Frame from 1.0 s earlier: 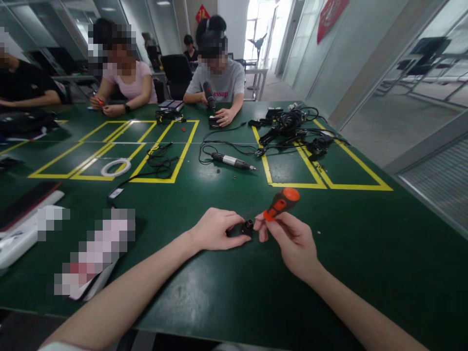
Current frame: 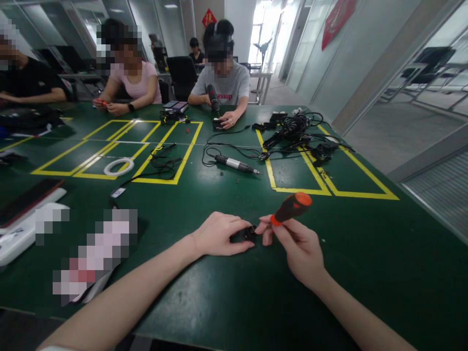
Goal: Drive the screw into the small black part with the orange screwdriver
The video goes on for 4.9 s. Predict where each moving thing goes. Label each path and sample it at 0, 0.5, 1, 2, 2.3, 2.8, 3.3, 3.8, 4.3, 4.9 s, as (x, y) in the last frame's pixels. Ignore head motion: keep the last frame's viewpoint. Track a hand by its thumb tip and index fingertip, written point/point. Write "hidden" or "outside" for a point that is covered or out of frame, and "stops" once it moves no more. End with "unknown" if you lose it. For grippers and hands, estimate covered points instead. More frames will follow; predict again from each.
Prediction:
orange and black screwdriver: (285, 212) (280, 219) (286, 213) (284, 219) (283, 210) (279, 222) (283, 215) (277, 222) (282, 206) (287, 217)
right hand: (271, 224)/(260, 227) (261, 228)/(266, 239) (266, 226)/(265, 228) (267, 229)/(264, 235) (270, 227)/(266, 225) (264, 230)/(261, 233) (266, 227)/(261, 230) (265, 232)/(259, 229) (271, 221)/(260, 225) (269, 227)/(262, 226)

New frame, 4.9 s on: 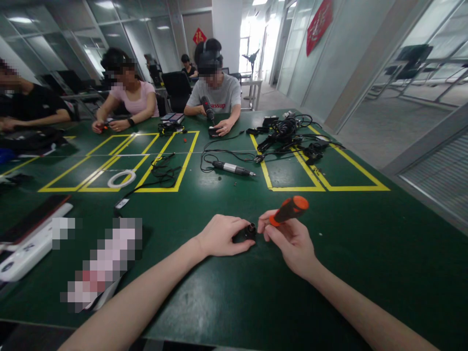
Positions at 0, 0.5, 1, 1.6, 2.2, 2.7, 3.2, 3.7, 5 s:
orange and black screwdriver: (283, 214) (272, 211) (275, 210) (276, 208) (276, 205) (272, 207) (273, 208) (275, 207) (277, 209)
right hand: (266, 224)/(261, 224) (263, 223)/(261, 235) (266, 223)/(262, 230) (266, 222)/(260, 229) (265, 222)/(259, 222) (260, 221)/(259, 227) stops

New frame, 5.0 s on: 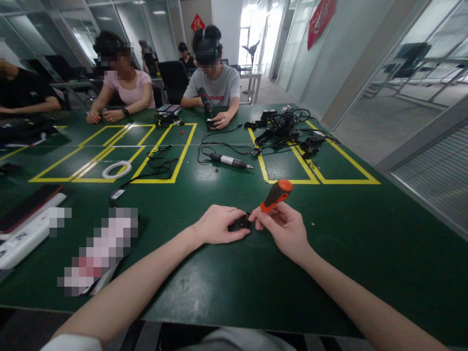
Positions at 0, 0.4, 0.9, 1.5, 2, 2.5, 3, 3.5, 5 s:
right hand: (254, 213)/(257, 217) (257, 213)/(256, 212) (258, 211)/(256, 210) (261, 211)/(258, 212) (259, 212)/(257, 212) (260, 211)/(257, 211) (262, 208)/(257, 207) (261, 212)/(256, 212) (259, 213)/(257, 212)

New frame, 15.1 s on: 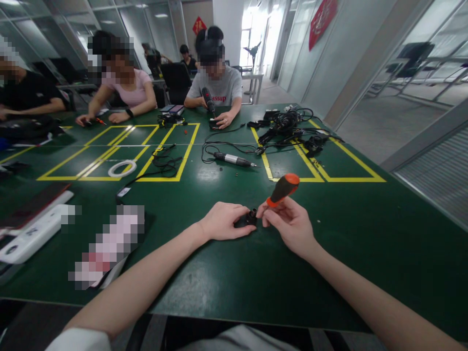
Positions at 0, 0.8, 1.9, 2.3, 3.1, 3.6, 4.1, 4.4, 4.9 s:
orange and black screwdriver: (278, 194) (277, 189) (279, 188) (275, 190) (281, 187) (271, 188) (268, 193) (269, 184) (274, 180)
right hand: (264, 209)/(262, 211) (267, 204)/(262, 211) (267, 205)/(260, 208) (266, 204)/(262, 208) (264, 201)/(264, 206) (260, 205)/(260, 205) (259, 206)/(258, 210) (262, 203)/(256, 202) (264, 199)/(259, 199)

